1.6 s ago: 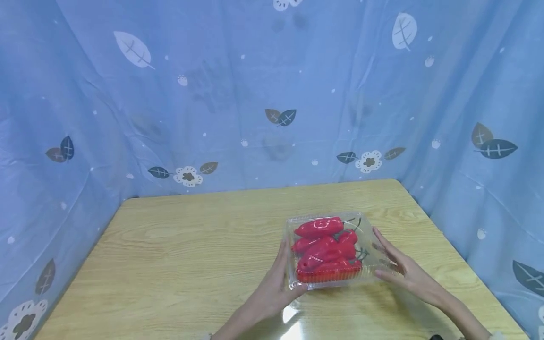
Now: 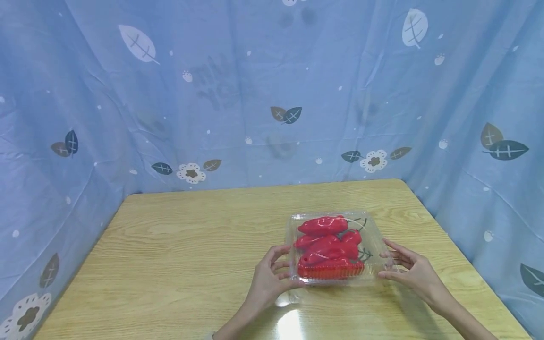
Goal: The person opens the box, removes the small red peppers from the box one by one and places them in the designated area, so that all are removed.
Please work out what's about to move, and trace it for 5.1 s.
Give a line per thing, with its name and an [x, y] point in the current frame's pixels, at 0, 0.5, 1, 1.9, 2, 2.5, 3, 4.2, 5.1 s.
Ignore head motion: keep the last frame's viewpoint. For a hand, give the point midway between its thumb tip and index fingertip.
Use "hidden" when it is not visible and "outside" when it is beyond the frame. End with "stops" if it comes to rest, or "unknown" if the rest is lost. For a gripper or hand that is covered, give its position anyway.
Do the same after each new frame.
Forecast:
clear plastic clamshell box: [337, 250] [337, 250] [338, 248] [338, 247] [338, 247] [338, 247] [339, 243] [338, 236] [343, 229]
left hand: [299, 267] [300, 270] [300, 267] [298, 271] [298, 271] [297, 273] [298, 268] [294, 209] [301, 202]
right hand: [386, 257] [386, 259] [386, 259] [386, 257] [386, 257] [386, 257] [386, 252] [384, 275] [397, 284]

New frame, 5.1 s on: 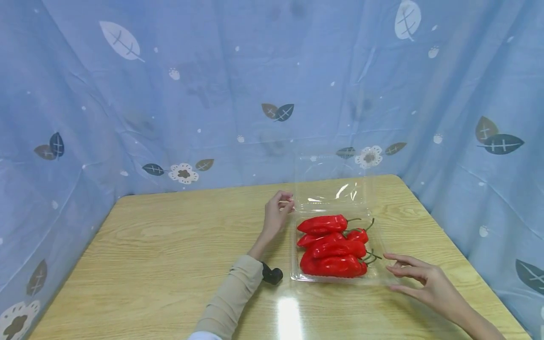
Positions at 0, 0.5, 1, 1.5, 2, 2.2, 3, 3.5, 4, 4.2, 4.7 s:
clear plastic clamshell box: [337, 228] [343, 233] stops
small red pepper: [339, 248] [339, 248] [339, 248] [339, 248] [339, 248] [339, 248] [339, 248] [348, 255] [344, 255] [342, 253] [330, 241]
left hand: [295, 201] [298, 207] [296, 205] [301, 216] [348, 240] [360, 243] [371, 250] [364, 249] [358, 251] [356, 250] [349, 237]
right hand: [391, 283] [400, 285] stops

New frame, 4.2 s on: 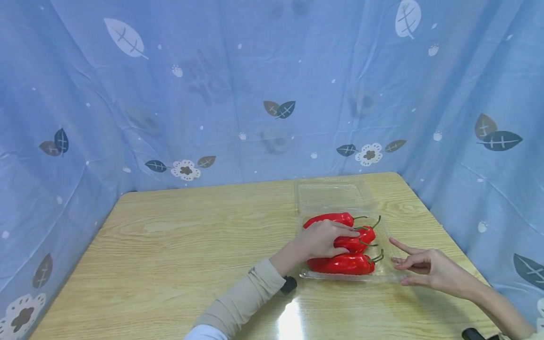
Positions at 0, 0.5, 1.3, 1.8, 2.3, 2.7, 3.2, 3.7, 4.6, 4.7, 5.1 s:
small red pepper: [344, 243] [335, 231] [287, 239] [277, 227] [279, 207] [279, 201] [283, 205] [283, 204] stops
left hand: [356, 245] [350, 232] [303, 224] [284, 207] [283, 187] [279, 183] [282, 190] [280, 189] [280, 185] [279, 185] [278, 189]

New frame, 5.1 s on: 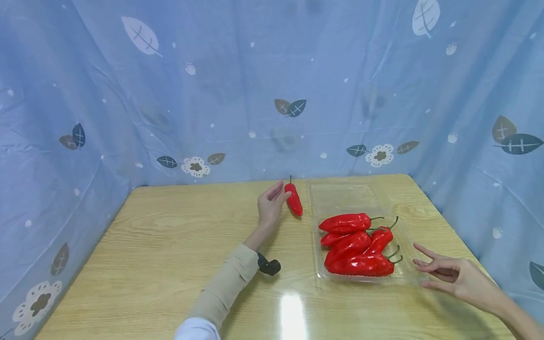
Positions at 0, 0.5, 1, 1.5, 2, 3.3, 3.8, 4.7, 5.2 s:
small red pepper: [362, 264] [362, 264] [362, 264] [362, 264] [362, 264] [371, 258] [371, 252] [320, 242] [297, 254]
left hand: [287, 187] [294, 210] [320, 237] [354, 245] [381, 255] [393, 259] [392, 253] [333, 232] [309, 236]

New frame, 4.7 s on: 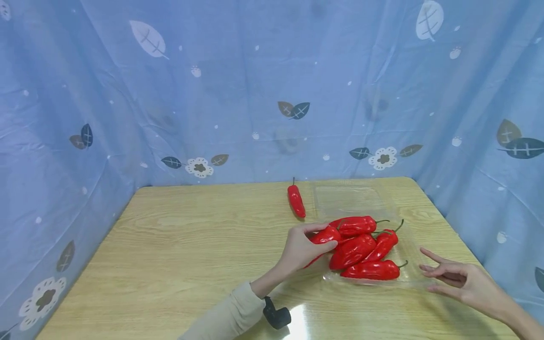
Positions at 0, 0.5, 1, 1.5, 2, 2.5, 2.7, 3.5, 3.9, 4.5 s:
small red pepper: [322, 244] [299, 254] [291, 252] [300, 252] stops
left hand: [335, 234] [311, 237] [295, 230] [303, 232] [308, 232] [307, 229] [303, 226] [333, 244] [369, 259] [403, 272]

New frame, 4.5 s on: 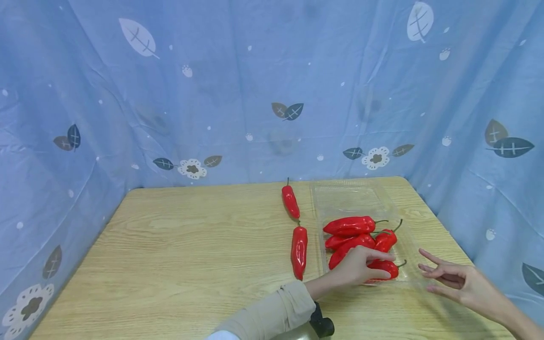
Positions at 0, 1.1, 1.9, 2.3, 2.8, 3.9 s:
small red pepper: [376, 270] [383, 264] [374, 255] [333, 244] [296, 233] [263, 211]
left hand: [396, 270] [404, 264] [395, 257] [354, 238] [306, 218] [260, 192]

